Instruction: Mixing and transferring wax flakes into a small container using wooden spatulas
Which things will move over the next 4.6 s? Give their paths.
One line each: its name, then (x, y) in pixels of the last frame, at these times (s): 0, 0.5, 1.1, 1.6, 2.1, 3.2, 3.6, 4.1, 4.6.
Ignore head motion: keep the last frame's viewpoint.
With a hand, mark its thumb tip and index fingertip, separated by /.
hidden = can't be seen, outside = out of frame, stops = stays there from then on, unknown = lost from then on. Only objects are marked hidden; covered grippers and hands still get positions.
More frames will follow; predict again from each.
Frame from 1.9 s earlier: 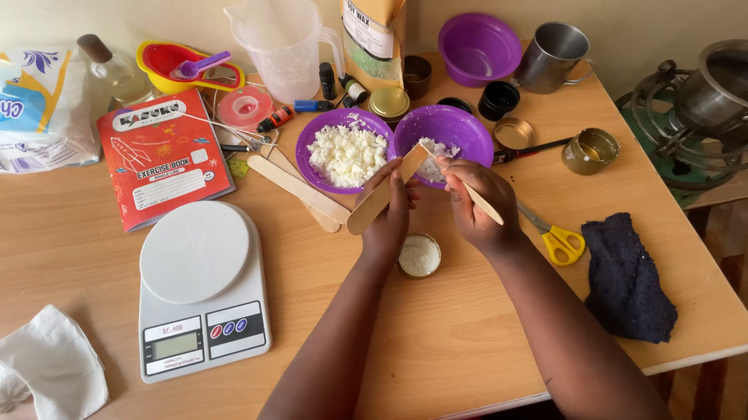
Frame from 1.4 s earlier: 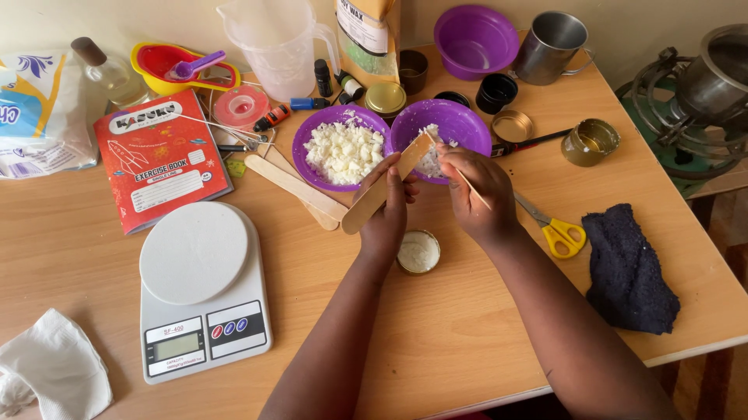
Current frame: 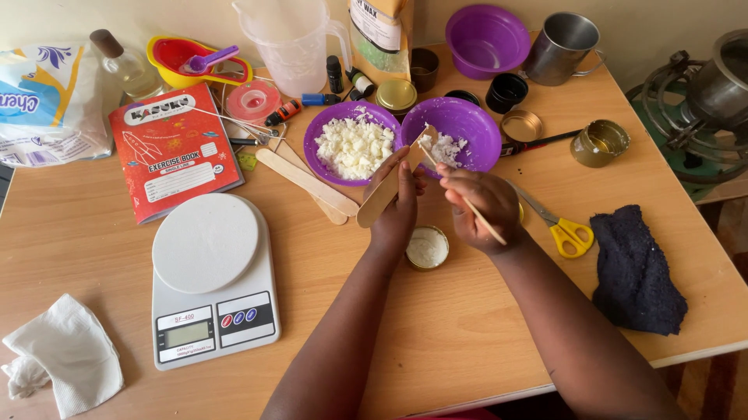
wide wooden spatula: (463, 194) (474, 167) (465, 167) (488, 158) (492, 157) (453, 185) (468, 172) (462, 193) (466, 173)
right hand: (446, 190)/(438, 183) (465, 163)/(459, 159) (454, 168)/(452, 165) (482, 154)/(473, 146) (487, 154)/(477, 146) (439, 186)/(435, 182) (459, 163)/(453, 164) (455, 195)/(446, 188) (460, 172)/(452, 149)

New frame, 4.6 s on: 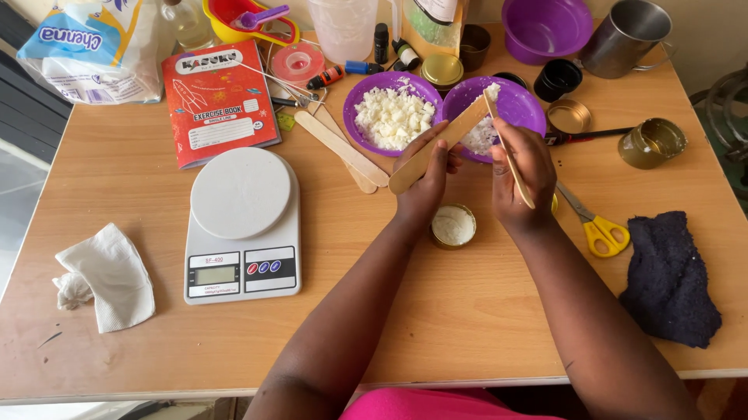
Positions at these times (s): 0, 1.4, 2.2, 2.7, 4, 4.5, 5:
wide wooden spatula: (507, 150) (497, 161) (499, 169) (516, 161) (510, 163) (542, 155) (532, 147)
right hand: (502, 149)/(497, 124) (479, 153)/(479, 138) (486, 156)/(478, 144) (509, 146)/(498, 134) (498, 152)/(489, 139) (534, 146)/(521, 131) (527, 135)/(515, 123)

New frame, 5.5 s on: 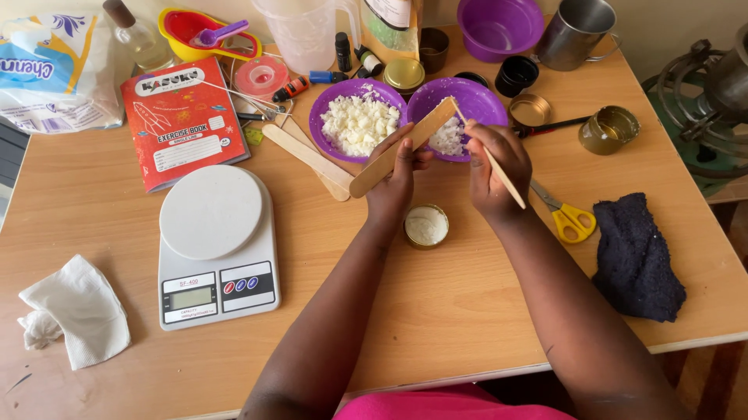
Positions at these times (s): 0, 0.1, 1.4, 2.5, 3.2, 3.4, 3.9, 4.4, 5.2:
wide wooden spatula: (403, 147) (405, 147) (402, 149) (411, 152) (406, 148) (409, 149) (413, 153) stops
wide wooden spatula: (487, 153) (491, 148) (487, 148) (506, 151) (497, 157) stops
left hand: (406, 140)/(411, 126) (408, 140)/(413, 126) (406, 140)/(409, 127) (420, 141)/(425, 129) (410, 139)/(414, 127) (412, 141)/(417, 127) (421, 142)/(425, 130) stops
right hand: (479, 142)/(466, 129) (483, 135)/(472, 123) (474, 145)/(474, 139) (494, 148)/(501, 152) (489, 154)/(494, 161) (491, 147)/(492, 152) (493, 145)/(498, 152) (494, 152)/(495, 161) (493, 148)/(490, 156)

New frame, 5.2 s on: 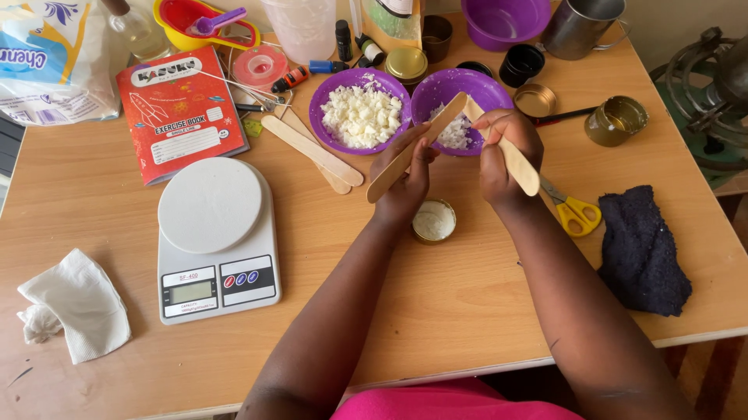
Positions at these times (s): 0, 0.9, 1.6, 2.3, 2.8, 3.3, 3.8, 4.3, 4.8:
wide wooden spatula: (500, 144) (530, 120) (530, 115) (536, 115) (534, 125) (518, 124) (524, 131) (529, 122) (547, 115)
right hand: (496, 139)/(493, 148) (523, 102)/(511, 103) (537, 104)/(515, 94) (542, 103)/(515, 97) (535, 115)/(503, 109) (517, 111)/(500, 106) (525, 119)/(502, 110) (526, 110)/(505, 104) (566, 104)/(536, 102)

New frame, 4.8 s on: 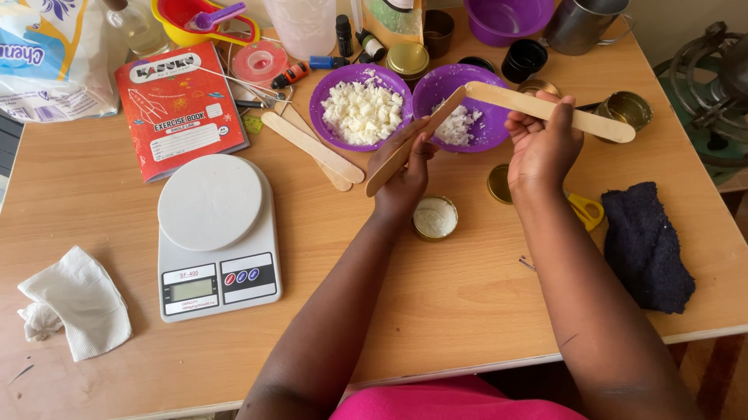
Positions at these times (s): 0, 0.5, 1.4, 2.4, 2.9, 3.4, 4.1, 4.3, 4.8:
wide wooden spatula: (415, 141) (421, 137) (411, 136) (413, 137) (409, 138) (408, 135) (404, 148) (402, 151) (454, 151)
wide wooden spatula: (549, 111) (557, 106) (476, 152) (485, 136) (473, 152) (481, 161) (514, 114) stops
left hand: (422, 132)/(429, 120) (430, 136)/(435, 124) (411, 130)/(416, 117) (417, 130)/(416, 130) (411, 130)/(414, 129) (408, 131)/(413, 128) (407, 137)/(413, 133) (394, 138)/(410, 130) (480, 216)/(450, 146)
right hand: (569, 99)/(538, 97) (559, 90)/(545, 84) (465, 138)/(454, 128) (477, 124)/(468, 117) (458, 142)/(452, 136) (460, 142)/(454, 139) (557, 82)/(587, 103) (585, 82)/(661, 67) (459, 158)/(464, 147)

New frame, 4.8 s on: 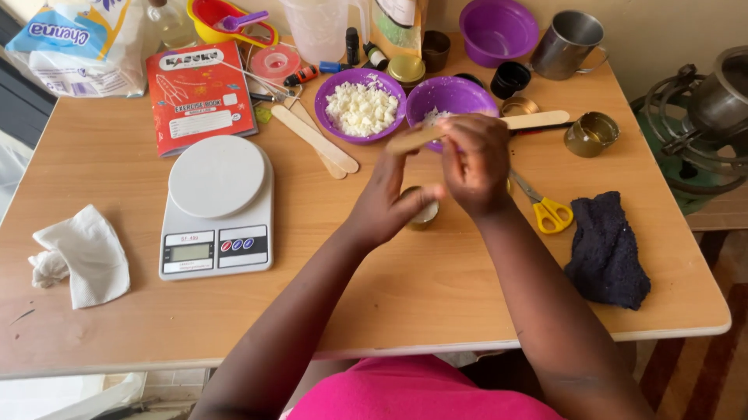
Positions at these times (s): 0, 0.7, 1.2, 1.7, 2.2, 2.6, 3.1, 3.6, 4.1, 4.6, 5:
wide wooden spatula: (435, 132) (473, 130) (456, 161) (445, 165) (476, 147) (475, 149) (486, 148) (487, 147) (486, 151) (490, 147) (498, 145)
small round gold tin of white wax: (423, 212) (420, 203) (423, 202) (439, 198) (447, 193) (432, 207) (429, 189) (431, 193) (431, 191) stops
left hand: (454, 190)/(432, 128) (433, 232)/(422, 183) (430, 228)/(422, 184) (426, 225)/(423, 185) (458, 223)/(438, 174) (436, 237)/(437, 173) (439, 213)/(429, 173) (434, 219)/(429, 176) (437, 216)/(433, 174) (436, 218)/(430, 160) (438, 211)/(431, 167)
right hand: (439, 139)/(443, 128) (472, 113)/(475, 108) (493, 152)/(437, 147) (470, 171)/(426, 171) (476, 98)/(458, 140) (480, 104)/(464, 151) (495, 107)/(475, 157) (489, 110)/(475, 154) (481, 116)/(475, 161) (487, 114)/(482, 157) (501, 110)/(491, 151)

